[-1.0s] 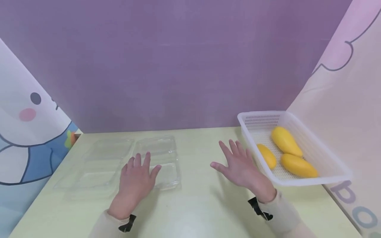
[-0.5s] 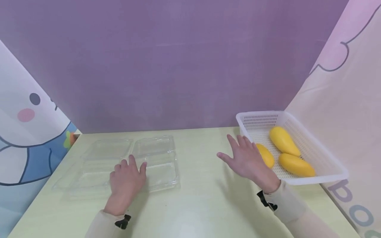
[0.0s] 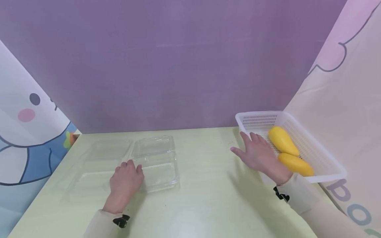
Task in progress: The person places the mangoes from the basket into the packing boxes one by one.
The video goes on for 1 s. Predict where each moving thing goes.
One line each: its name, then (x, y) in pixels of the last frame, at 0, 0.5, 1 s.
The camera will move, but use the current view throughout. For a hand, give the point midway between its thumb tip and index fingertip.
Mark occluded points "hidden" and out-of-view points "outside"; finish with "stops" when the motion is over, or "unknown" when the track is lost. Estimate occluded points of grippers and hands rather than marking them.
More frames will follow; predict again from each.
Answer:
right hand: (236, 140) (247, 138) (257, 135)

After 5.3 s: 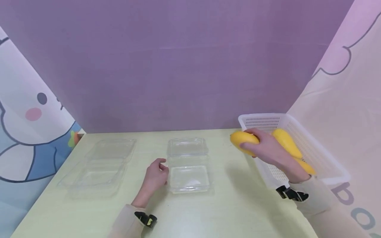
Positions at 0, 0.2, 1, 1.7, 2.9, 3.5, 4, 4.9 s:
yellow mango: (245, 142) (240, 144) (215, 151) (199, 164) (188, 173) (191, 171) (192, 170) (194, 170)
right hand: (240, 139) (236, 140) (211, 148) (195, 163) (181, 172) (186, 173) (198, 166) (233, 151)

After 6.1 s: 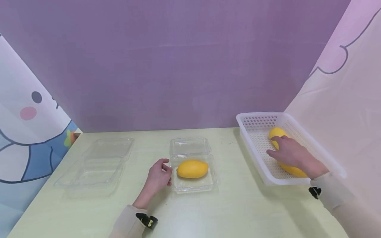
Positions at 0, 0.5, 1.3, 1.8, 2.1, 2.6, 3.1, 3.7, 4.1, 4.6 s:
yellow mango: (295, 167) (295, 167) (296, 166) (295, 166) (295, 166) (291, 164) (286, 157) (281, 153) (273, 149) (264, 148)
right hand: (268, 145) (279, 150) (286, 160) (285, 162) (284, 163) (281, 160) (277, 152) (274, 147) (266, 145) (256, 145)

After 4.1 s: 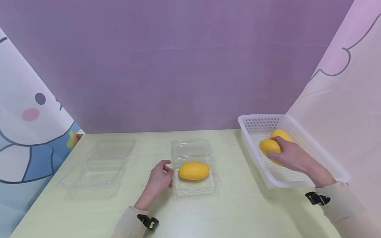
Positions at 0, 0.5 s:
yellow mango: (274, 151) (264, 150)
right hand: (268, 147) (257, 147)

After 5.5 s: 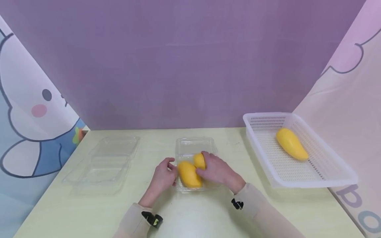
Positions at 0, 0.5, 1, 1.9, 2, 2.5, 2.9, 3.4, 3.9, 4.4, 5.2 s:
yellow mango: (205, 166) (206, 171) (209, 173) stops
right hand: (198, 162) (200, 162) (200, 163) (214, 149) (215, 150) (215, 151) (215, 148) (216, 142) (218, 136) (219, 132) (222, 136)

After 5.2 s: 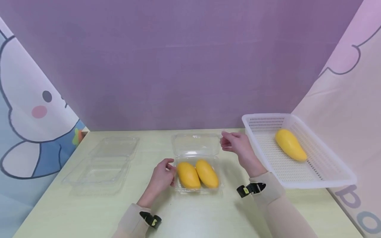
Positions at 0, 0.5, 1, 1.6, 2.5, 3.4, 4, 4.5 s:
clear plastic clamshell box: (196, 165) (197, 170) (198, 172) (197, 173) (198, 174) (197, 174) (197, 170) (195, 167)
right hand: (221, 136) (221, 149) (220, 160) (218, 166) (220, 173) (220, 190) (220, 186) (217, 182)

